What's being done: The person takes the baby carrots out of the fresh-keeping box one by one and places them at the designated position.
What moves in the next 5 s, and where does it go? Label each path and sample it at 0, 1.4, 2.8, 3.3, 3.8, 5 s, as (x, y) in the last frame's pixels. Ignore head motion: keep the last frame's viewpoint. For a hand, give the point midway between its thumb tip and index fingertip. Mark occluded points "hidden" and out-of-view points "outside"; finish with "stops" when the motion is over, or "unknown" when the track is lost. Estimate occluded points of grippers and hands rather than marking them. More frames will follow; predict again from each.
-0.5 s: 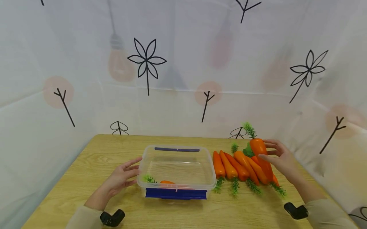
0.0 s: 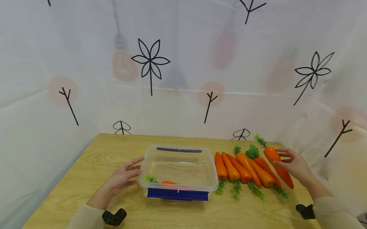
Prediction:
orange toy carrot with green top: (279, 165) (285, 176) (282, 174) stops
right hand: (281, 156) (281, 157) (240, 144) (220, 146) (201, 149) (173, 182)

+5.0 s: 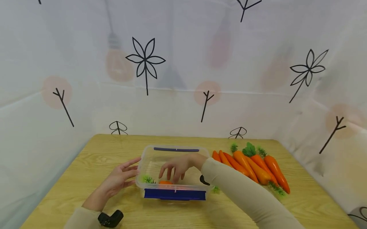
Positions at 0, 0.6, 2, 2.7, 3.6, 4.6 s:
orange toy carrot with green top: (171, 185) (171, 183) (193, 148) (224, 154) (264, 157) (290, 168)
right hand: (171, 182) (172, 183) (197, 138) (232, 142) (273, 146) (293, 158)

